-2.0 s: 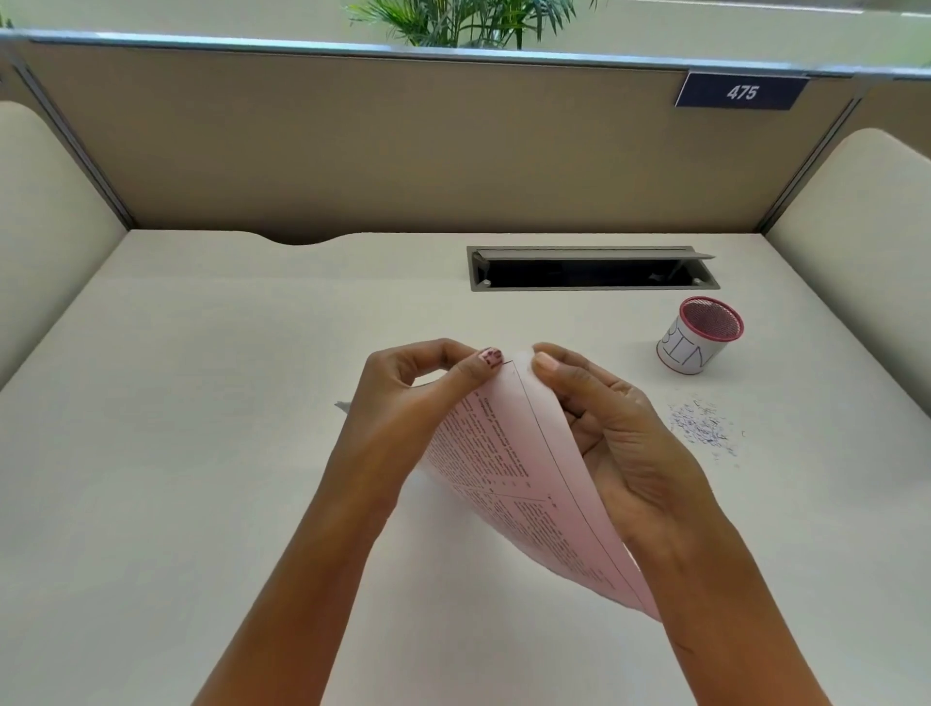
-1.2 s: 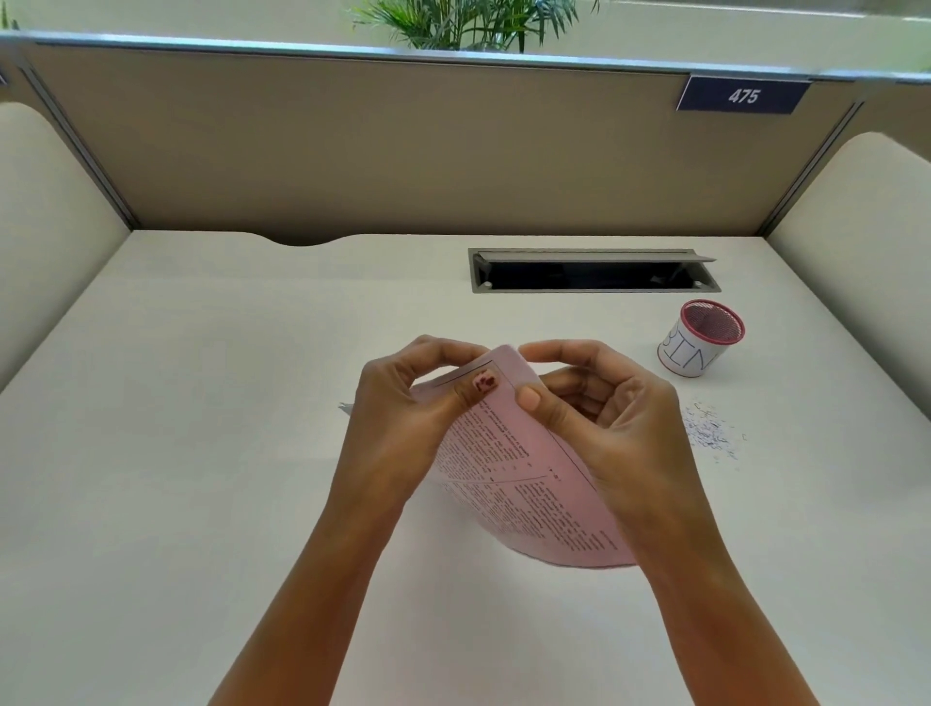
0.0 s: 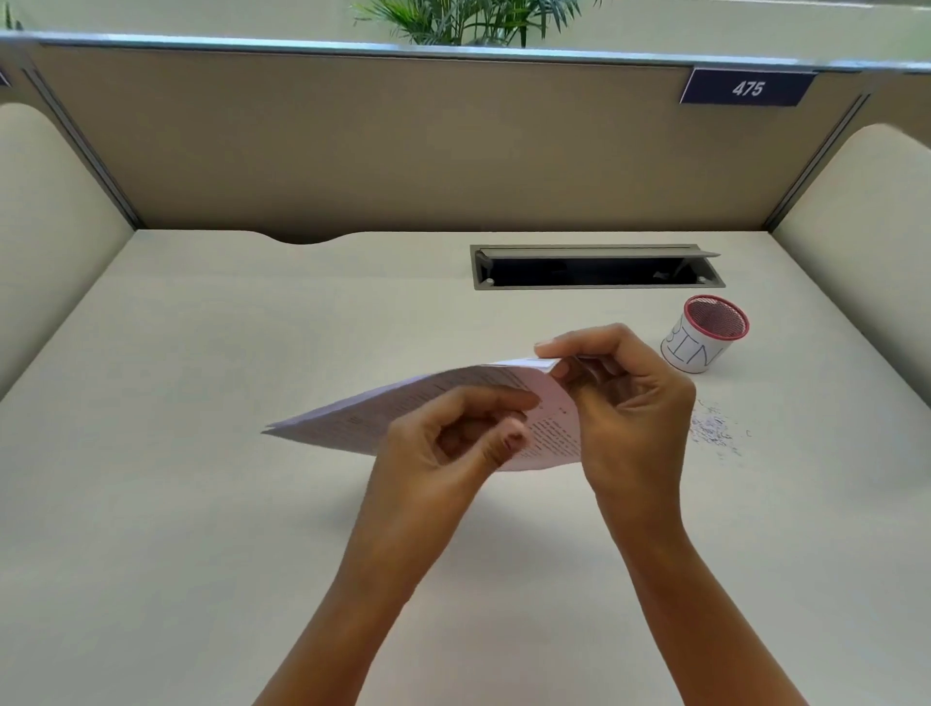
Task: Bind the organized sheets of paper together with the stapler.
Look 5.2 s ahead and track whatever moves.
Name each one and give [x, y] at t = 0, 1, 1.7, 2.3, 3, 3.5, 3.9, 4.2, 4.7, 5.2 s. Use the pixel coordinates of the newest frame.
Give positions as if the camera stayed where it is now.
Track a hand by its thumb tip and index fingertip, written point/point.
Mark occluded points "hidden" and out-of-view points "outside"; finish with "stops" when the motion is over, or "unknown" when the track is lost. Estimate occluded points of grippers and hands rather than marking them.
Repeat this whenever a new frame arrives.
stack of printed paper sheets: [429, 400] [387, 415] [374, 411] [365, 412] [365, 414] [377, 409] [388, 413] [390, 413] [400, 427] [391, 429]
metal stapler with orange tip: hidden [636, 470] [631, 474] [573, 421] [522, 409] [512, 410] [511, 414] [511, 414] [527, 404] [517, 419]
left hand: [530, 414]/[534, 402] [464, 373]/[495, 386] [464, 364]/[491, 376] [451, 352]/[478, 364] [451, 346]/[470, 353] [461, 348]/[484, 356] [468, 354]/[500, 372] [468, 357]/[502, 371] [473, 374]/[499, 370] [470, 372]/[500, 380]
right hand: [566, 376]/[544, 356] [630, 464]/[611, 436] [621, 452]/[658, 446] [580, 423]/[550, 421] [525, 413]/[502, 380] [506, 417]/[497, 390] [503, 419]/[492, 398] [500, 415]/[492, 395] [518, 409]/[509, 388] [509, 420]/[495, 410]

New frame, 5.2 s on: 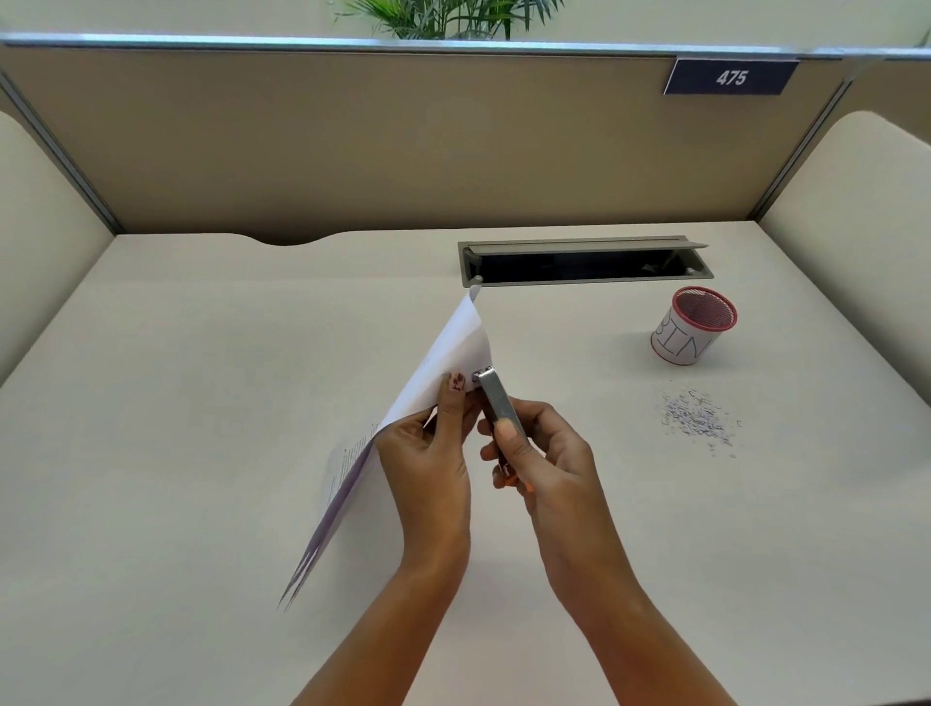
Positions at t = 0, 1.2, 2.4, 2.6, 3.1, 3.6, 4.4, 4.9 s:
stack of printed paper sheets: [375, 434] [383, 439] [394, 431] [395, 433] [389, 427] [387, 424] stops
metal stapler with orange tip: [503, 419] [516, 413] [520, 451] [519, 459] [520, 461] [519, 455] stops
left hand: [455, 373]/[485, 381] [468, 372]/[496, 373] [486, 419]/[509, 433] [487, 419]/[507, 438] [480, 420]/[499, 434] [476, 412]/[497, 431] [479, 416]/[496, 436] [485, 415]/[495, 434]
right hand: [495, 421]/[481, 411] [506, 416]/[503, 389] [518, 455]/[515, 441] [515, 453]/[503, 449] [517, 453]/[501, 451] [516, 456]/[509, 448] [508, 448]/[489, 447] [520, 450]/[511, 450]

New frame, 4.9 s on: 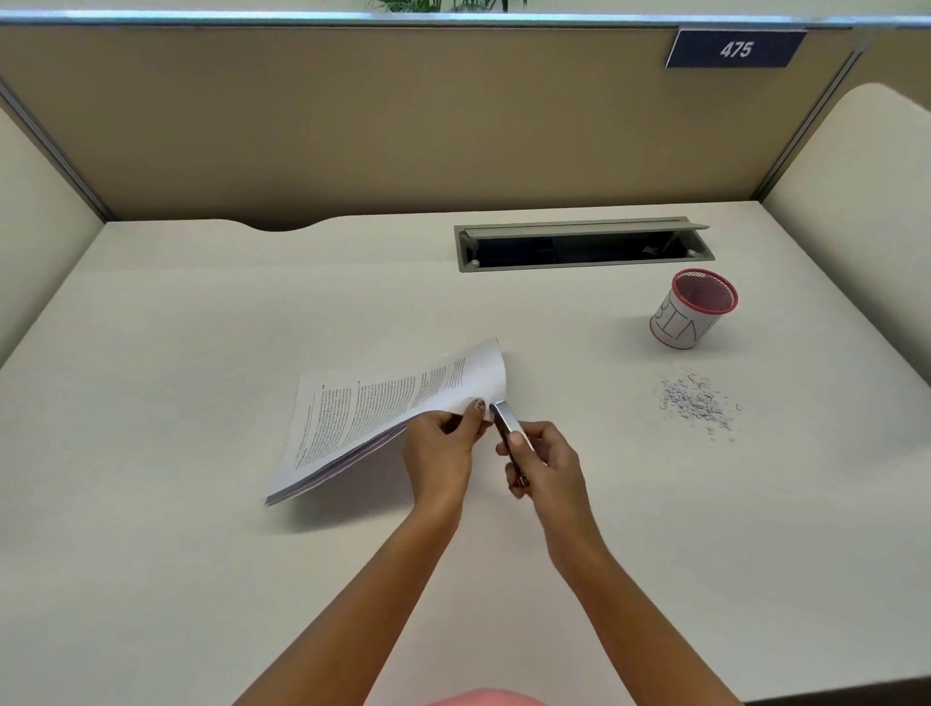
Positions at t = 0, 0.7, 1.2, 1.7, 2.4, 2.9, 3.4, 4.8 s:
stack of printed paper sheets: [384, 406] [384, 407] [379, 405] [379, 404] [417, 405] [436, 415] [452, 444] [444, 405]
metal stapler with orange tip: [514, 438] [529, 443] [587, 432] [622, 428] [548, 443] [557, 441] [586, 455] [582, 453]
left hand: [480, 401]/[490, 420] [474, 407]/[484, 429] [462, 408]/[469, 425] [463, 408]/[470, 423] [480, 445]/[483, 460] [408, 454]/[419, 454] [345, 411]/[374, 428] [340, 424]/[311, 405]
right hand: [515, 436]/[507, 436] [525, 433]/[505, 431] [582, 439]/[583, 418] [619, 432]/[612, 412] [522, 406]/[515, 418] [528, 455]/[543, 444] [561, 476]/[574, 456] [549, 443]/[568, 450]

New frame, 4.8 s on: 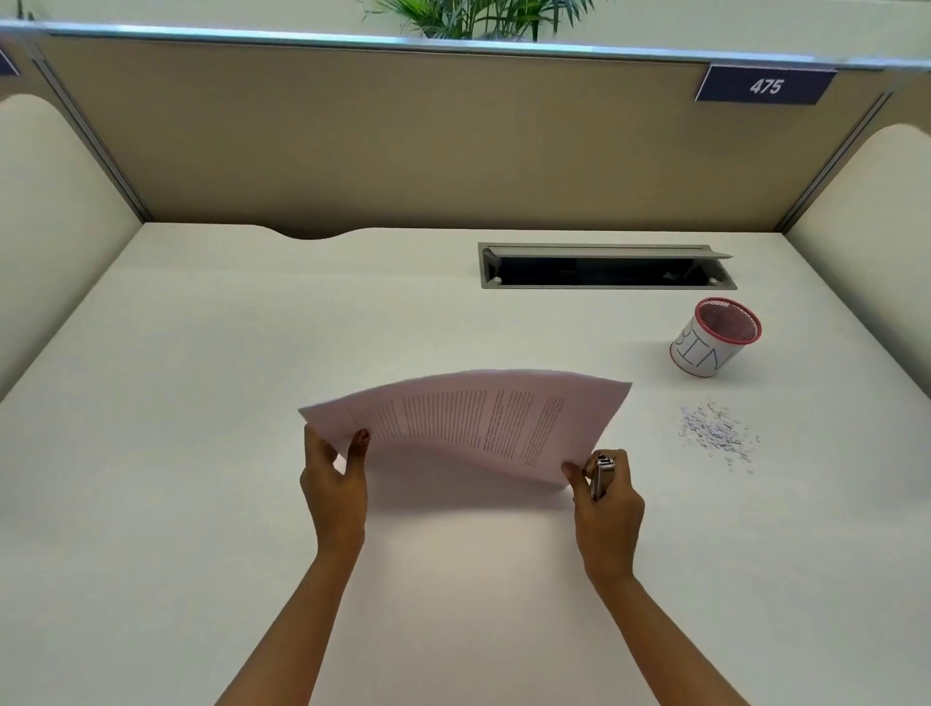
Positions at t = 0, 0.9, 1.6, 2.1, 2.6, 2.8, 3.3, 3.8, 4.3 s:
stack of printed paper sheets: [465, 419] [454, 400] [434, 375] [398, 340] [379, 334] [377, 332] [373, 331] [372, 325] [381, 326]
metal stapler with orange tip: [601, 476] [600, 460] [580, 454] [574, 462] [589, 461] [589, 461] [576, 457] [547, 471] [546, 467]
left hand: [363, 432]/[336, 411] [341, 401]/[344, 402] [475, 452]/[456, 419] [461, 422]/[439, 393] [450, 408]/[423, 377] [448, 405]/[423, 375] [445, 405]/[419, 371] [448, 399]/[418, 368] [456, 406]/[420, 373]
right hand: [567, 464]/[587, 472] [558, 466]/[578, 459] [540, 447]/[564, 446] [576, 445]/[565, 445] [590, 446]/[578, 438] [594, 444]/[575, 441] [581, 458]/[550, 435] [529, 467]/[528, 436] [536, 431]/[514, 434]

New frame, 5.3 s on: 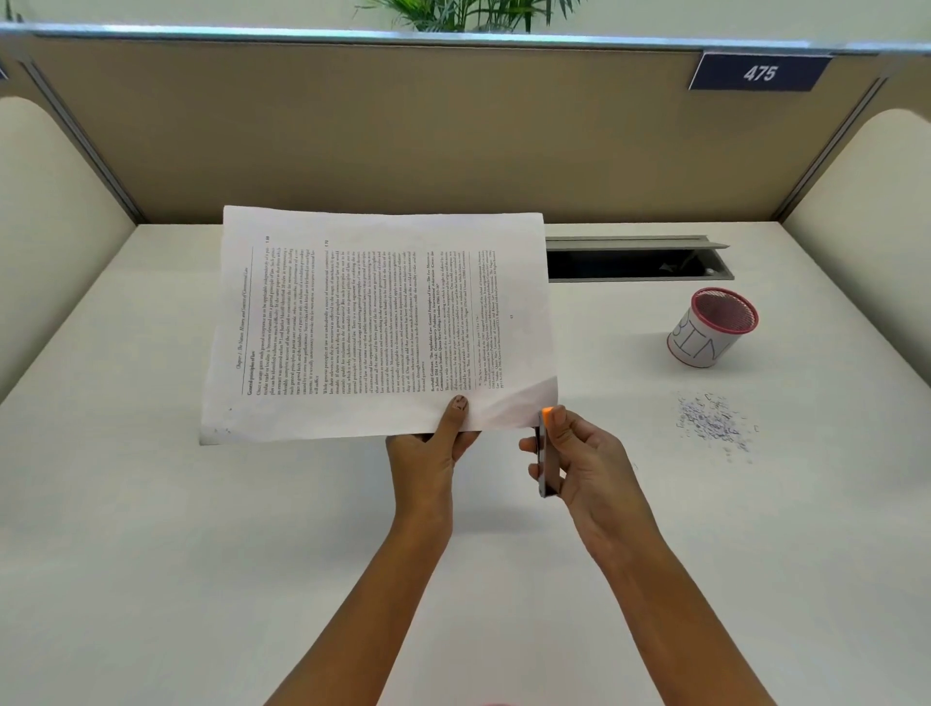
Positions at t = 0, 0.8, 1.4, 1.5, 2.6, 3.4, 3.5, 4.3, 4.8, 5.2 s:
stack of printed paper sheets: [380, 323] [387, 322] [380, 328] [380, 330] [398, 346] [467, 389] [469, 389] [498, 462] [499, 477] [493, 446]
metal stapler with orange tip: [550, 453] [564, 460] [612, 445] [631, 448] [702, 534] stops
left hand: [460, 401]/[426, 368] [467, 400]/[433, 370] [458, 396]/[435, 364] [456, 394]/[435, 365] [455, 401]/[431, 368] [420, 316]/[427, 315] [465, 307]/[450, 285] [521, 280]/[510, 308] [559, 292]/[530, 243] [512, 313]/[512, 298]
right hand: [549, 410]/[527, 421] [549, 404]/[537, 415] [597, 412]/[604, 415] [609, 426]/[626, 423] [604, 444]/[622, 411] [542, 298]/[539, 296] [544, 289]/[536, 283] [528, 293]/[505, 286] [540, 284]/[512, 286] [548, 280]/[516, 276]

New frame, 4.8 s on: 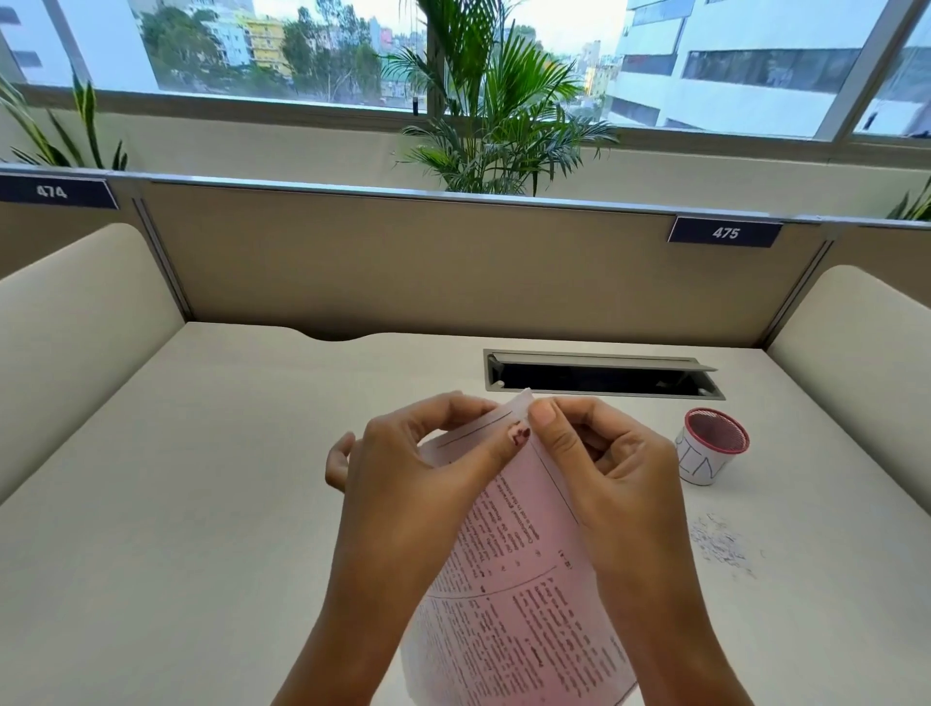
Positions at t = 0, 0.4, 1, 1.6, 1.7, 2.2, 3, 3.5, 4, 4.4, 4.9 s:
stack of printed paper sheets: [506, 571] [502, 543] [493, 542] [456, 487] [470, 493] [510, 504] [474, 504] [483, 480] [475, 492] [468, 495] [468, 483]
left hand: [556, 420]/[535, 382] [520, 432]/[520, 419] [542, 416]/[537, 396] [525, 420]/[526, 420] [525, 422]/[519, 429] [523, 448]/[514, 455] [473, 405]/[453, 407] [381, 393]/[363, 401] [382, 431]/[381, 429] [384, 443]/[369, 427] [393, 483]/[382, 468]
right hand: [542, 409]/[520, 409] [548, 408]/[523, 402] [555, 408]/[524, 406] [537, 420]/[575, 404] [549, 423]/[577, 415] [533, 430]/[518, 436] [552, 429]/[579, 392] [557, 482]/[563, 462] [538, 511]/[553, 499] [534, 507]/[540, 494] [531, 523]/[538, 517]

